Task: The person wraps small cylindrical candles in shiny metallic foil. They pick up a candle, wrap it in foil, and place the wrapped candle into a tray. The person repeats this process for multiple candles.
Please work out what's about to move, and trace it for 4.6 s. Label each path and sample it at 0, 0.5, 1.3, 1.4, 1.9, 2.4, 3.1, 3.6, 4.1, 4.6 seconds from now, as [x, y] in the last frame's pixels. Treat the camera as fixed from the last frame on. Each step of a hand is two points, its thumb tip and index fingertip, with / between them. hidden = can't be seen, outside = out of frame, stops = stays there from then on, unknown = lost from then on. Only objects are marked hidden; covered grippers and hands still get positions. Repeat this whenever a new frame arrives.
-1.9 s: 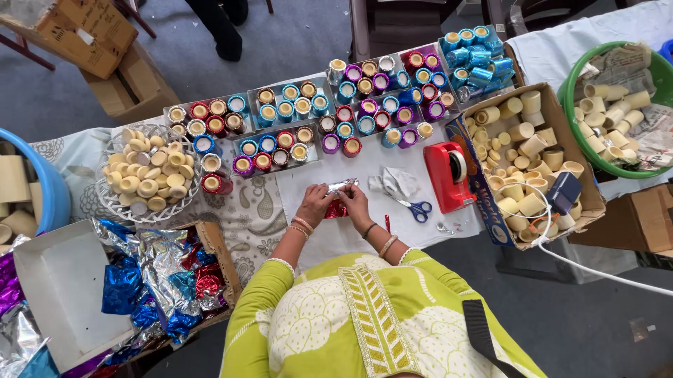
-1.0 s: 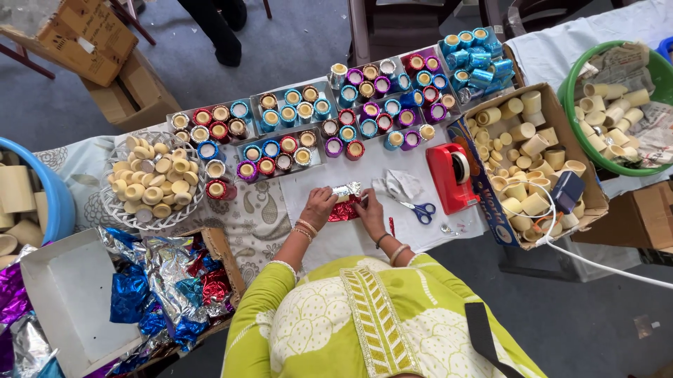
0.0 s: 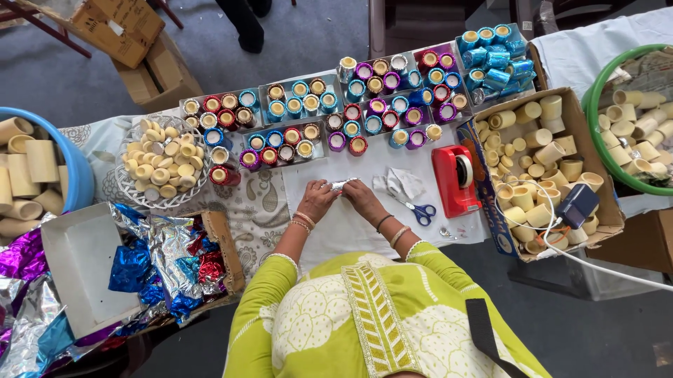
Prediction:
candle in silver and red foil: [339, 186] [337, 188] [336, 192] [336, 192] [341, 193] [340, 192] [335, 195] [330, 198] [332, 200] [336, 199]
left hand: [336, 197]/[337, 192] [333, 191]/[333, 188] [326, 195]/[336, 188] [325, 196]/[337, 187] [327, 197]/[336, 178] [336, 200]/[336, 190] [320, 191]/[321, 183] [318, 203]/[323, 191] [317, 200]/[320, 196] [327, 197]/[327, 195]
right hand: [344, 196]/[344, 191] [341, 187]/[343, 183] [340, 187]/[341, 182] [340, 187]/[341, 182] [356, 179]/[357, 180] [351, 181]/[352, 173] [358, 180]/[359, 175] [339, 200]/[336, 188] [345, 198]/[340, 187] [340, 205]/[338, 190]

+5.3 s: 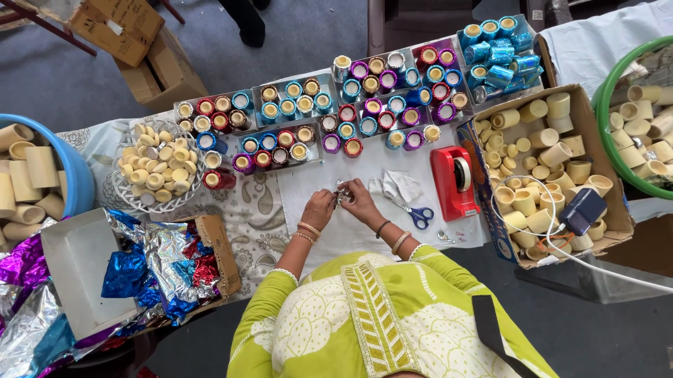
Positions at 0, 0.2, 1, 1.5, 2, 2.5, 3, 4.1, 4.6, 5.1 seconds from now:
candle in silver and red foil: [341, 195] [340, 195] [338, 195] [339, 195] [339, 196] [336, 199] [347, 195] [356, 197] [356, 196] [357, 191]
left hand: [334, 200]/[335, 196] [334, 199]/[335, 197] [335, 199]/[331, 195] [337, 195]/[335, 195] [336, 196]/[335, 196] [334, 196]/[336, 187] [344, 194]/[342, 194] [352, 194]/[349, 194] [351, 191]/[351, 188] [353, 189]/[350, 182]
right hand: [341, 202]/[340, 188] [345, 190]/[341, 186] [341, 195]/[341, 186] [345, 196]/[340, 184] [342, 196]/[343, 189] [339, 195]/[342, 191] [346, 198]/[352, 193] [489, 206]/[493, 211] [486, 207]/[492, 208] [489, 212]/[497, 214]

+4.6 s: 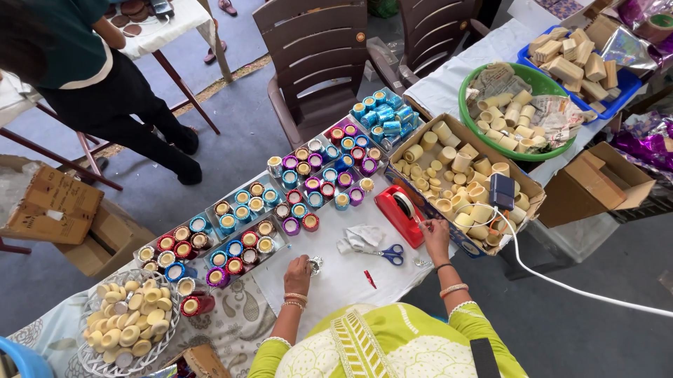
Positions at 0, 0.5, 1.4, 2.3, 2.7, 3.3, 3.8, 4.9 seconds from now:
piece of clear tape: [422, 224] [427, 228] [420, 236] [428, 233] [427, 247] [393, 247] hidden hidden
right hand: [419, 225]/[424, 224] [426, 230]/[432, 228] [419, 234]/[420, 235] [430, 237]/[431, 238] [428, 242]/[428, 242] [387, 246]/[390, 245] [303, 262]/[304, 257] [305, 262]/[306, 256]

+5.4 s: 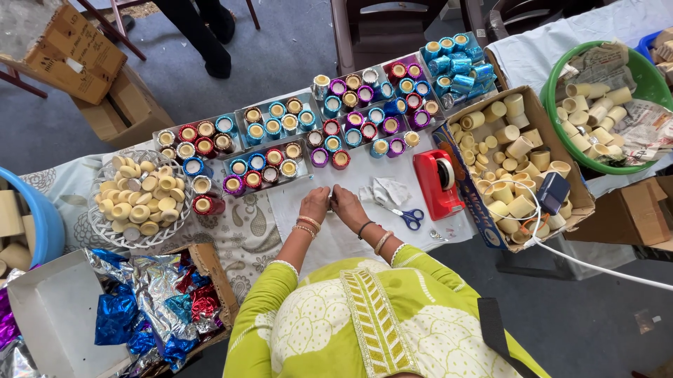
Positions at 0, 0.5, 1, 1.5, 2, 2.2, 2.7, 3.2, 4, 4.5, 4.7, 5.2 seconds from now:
left hand: [326, 197]/[326, 196] [328, 198]/[327, 197] [329, 204]/[330, 198] [329, 201]/[327, 200] [328, 202]/[327, 199] [330, 204]/[329, 198] [332, 202]/[329, 198] [314, 205]/[317, 200] [327, 201]/[325, 200] [322, 224]/[329, 212] [320, 222]/[327, 213] [318, 218]/[331, 209]

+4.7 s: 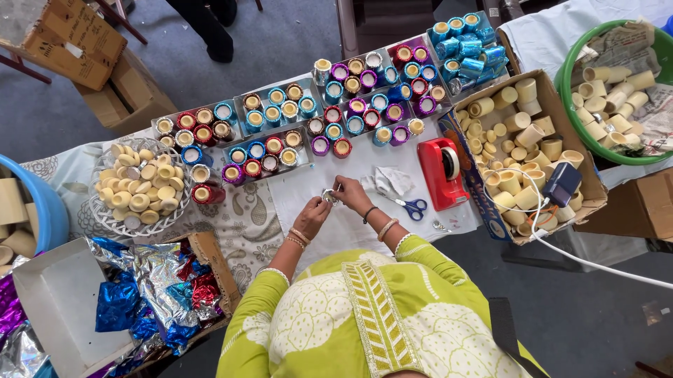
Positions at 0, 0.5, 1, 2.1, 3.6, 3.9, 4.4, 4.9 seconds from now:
left hand: [322, 211]/[329, 202] [320, 207]/[334, 198] [322, 206]/[334, 197] [330, 193]/[327, 189] [334, 190]/[330, 189] [333, 189]/[330, 188] [326, 196]/[330, 190] [329, 195]/[330, 196]
right hand: [331, 191]/[335, 187] [340, 196]/[338, 188] [337, 204]/[334, 197] [336, 195]/[334, 190] [341, 198]/[338, 194] [336, 202]/[334, 198] [336, 194]/[337, 188] [337, 191]/[338, 185]

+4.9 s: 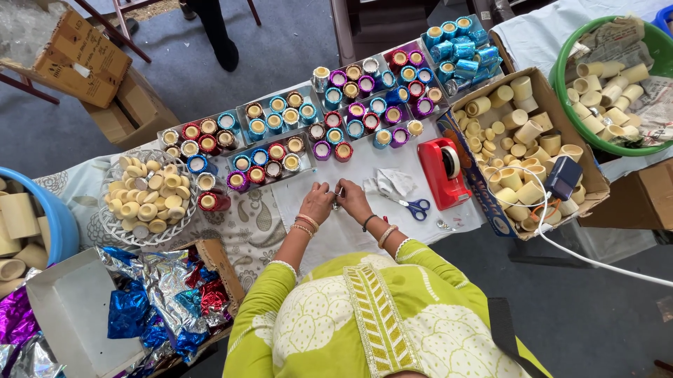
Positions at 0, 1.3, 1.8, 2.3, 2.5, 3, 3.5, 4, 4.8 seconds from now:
right hand: [337, 196]/[338, 190] [339, 195]/[339, 192] [339, 200]/[339, 198] [338, 199]/[340, 189] [338, 198]/[341, 190] [339, 198]/[341, 191] [338, 198]/[337, 192] [340, 199]/[337, 188] [350, 201]/[343, 195]

